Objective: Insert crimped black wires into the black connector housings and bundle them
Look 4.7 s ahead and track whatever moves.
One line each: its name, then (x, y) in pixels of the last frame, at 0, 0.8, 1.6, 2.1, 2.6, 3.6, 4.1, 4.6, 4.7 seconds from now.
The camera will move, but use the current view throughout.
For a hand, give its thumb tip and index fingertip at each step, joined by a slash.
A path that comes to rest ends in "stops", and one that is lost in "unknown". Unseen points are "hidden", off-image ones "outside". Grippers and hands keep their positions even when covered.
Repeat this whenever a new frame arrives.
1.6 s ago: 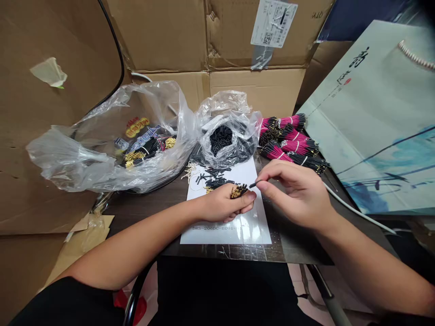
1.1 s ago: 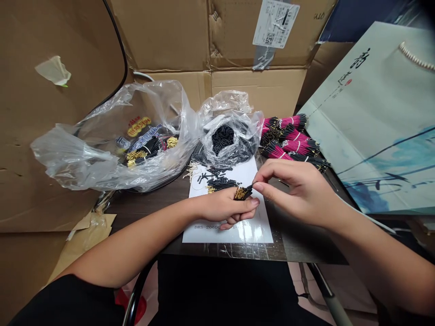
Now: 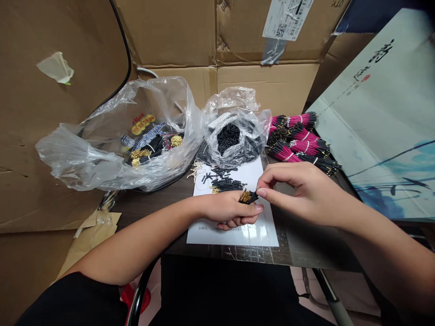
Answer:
bundle of black wires with gold crimped terminals: (247, 197) (244, 193) (239, 184) (238, 186) (241, 187) (244, 188) stops
left hand: (266, 212)/(244, 221) (266, 206)/(238, 211) (258, 195)/(256, 211) (257, 201)/(258, 212) (260, 201)/(248, 215) (268, 200)/(242, 211) stops
right hand: (263, 193)/(262, 196) (257, 191)/(254, 192) (241, 225)/(248, 183) (238, 224)/(242, 184) (242, 241)/(250, 176) (254, 184)/(253, 183) (260, 181)/(255, 183) stops

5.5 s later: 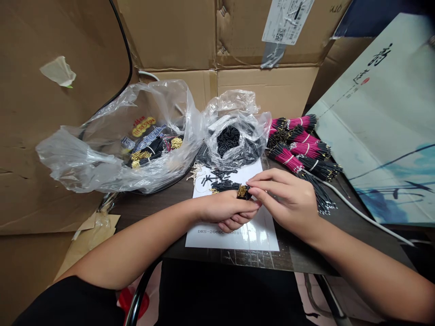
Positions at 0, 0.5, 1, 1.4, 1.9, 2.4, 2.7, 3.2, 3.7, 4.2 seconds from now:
bundle of black wires with gold crimped terminals: (243, 192) (241, 186) (245, 188) (244, 189) (248, 195) (248, 196) (246, 194) (235, 184) (241, 195) (240, 196)
left hand: (268, 207)/(241, 212) (261, 197)/(237, 206) (247, 205)/(243, 209) (254, 200)/(243, 206) (270, 209)/(241, 217) (269, 209)/(241, 217) (267, 209)/(240, 216) (259, 188)/(244, 208) (267, 202)/(252, 222) (270, 205)/(253, 224)
right hand: (257, 191)/(248, 189) (253, 199)/(251, 176) (248, 201)/(248, 194) (254, 198)/(251, 193) (261, 189)/(258, 188) (259, 192)/(256, 190) (257, 202)/(250, 186) (240, 235)/(254, 190) (252, 212)/(252, 215) (247, 229)/(248, 199)

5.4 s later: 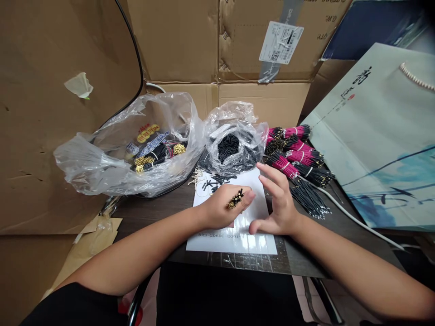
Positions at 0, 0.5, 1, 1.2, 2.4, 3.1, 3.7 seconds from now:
bundle of black wires with gold crimped terminals: (235, 199) (239, 204) (218, 179) (222, 180) (228, 186) (237, 198) (239, 199)
left hand: (255, 195)/(243, 211) (250, 199)/(243, 198) (227, 171)/(221, 181) (228, 172)/(223, 182) (231, 179)/(230, 182) (245, 193)/(237, 195) (247, 194)/(237, 194)
right hand: (247, 235)/(261, 178) (243, 232)/(248, 206) (247, 193)/(244, 190) (245, 193)/(242, 191) (233, 180)/(229, 183) (250, 192)/(248, 193) (248, 195)/(244, 186)

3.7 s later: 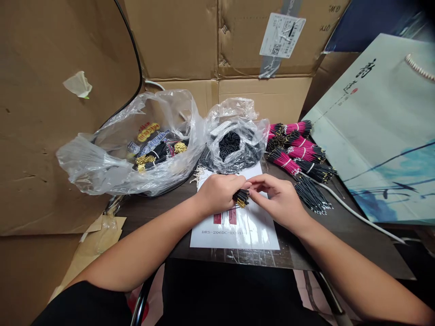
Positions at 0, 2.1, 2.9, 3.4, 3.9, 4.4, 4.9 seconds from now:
small black connector sleeve: hidden (250, 184) (249, 186) (249, 187) (255, 186) (261, 184) (254, 195)

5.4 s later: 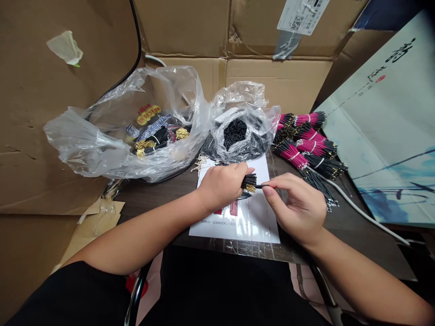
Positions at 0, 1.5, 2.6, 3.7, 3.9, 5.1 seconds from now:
bundle of black wires with gold crimped terminals: (249, 185) (249, 185) (250, 186) (247, 189) (246, 191) (251, 196)
small black connector sleeve: (259, 187) (260, 189) (259, 190) (265, 184) (266, 187) (260, 207)
left hand: (249, 175)/(243, 175) (248, 175)/(242, 176) (248, 181)/(247, 177) (269, 191)/(256, 196) (265, 192)/(255, 196) (261, 192)/(252, 191)
right hand: (266, 192)/(265, 189) (267, 197)/(264, 189) (266, 195)/(263, 187) (267, 192)/(265, 187) (265, 194)/(263, 187) (265, 215)/(265, 207)

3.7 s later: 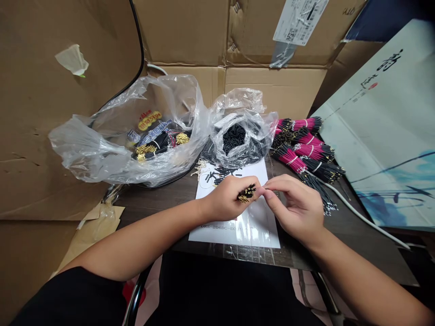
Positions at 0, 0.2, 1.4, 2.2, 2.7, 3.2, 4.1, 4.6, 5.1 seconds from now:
small black connector sleeve: (264, 188) (264, 191) (259, 212) (257, 209) (258, 207) (257, 205) (260, 205) (259, 206) (256, 209)
left hand: (268, 196)/(255, 201) (264, 196)/(254, 200) (260, 196)/(252, 195) (254, 192)/(249, 191) (254, 187)/(246, 188) (256, 184)/(244, 185) (256, 191)/(249, 190) stops
right hand: (266, 196)/(264, 191) (264, 198)/(262, 192) (264, 220)/(264, 212) (267, 217)/(259, 215) (267, 214)/(261, 212) (266, 214)/(260, 204) (265, 213)/(263, 205) (265, 215)/(262, 206) (263, 218)/(259, 210)

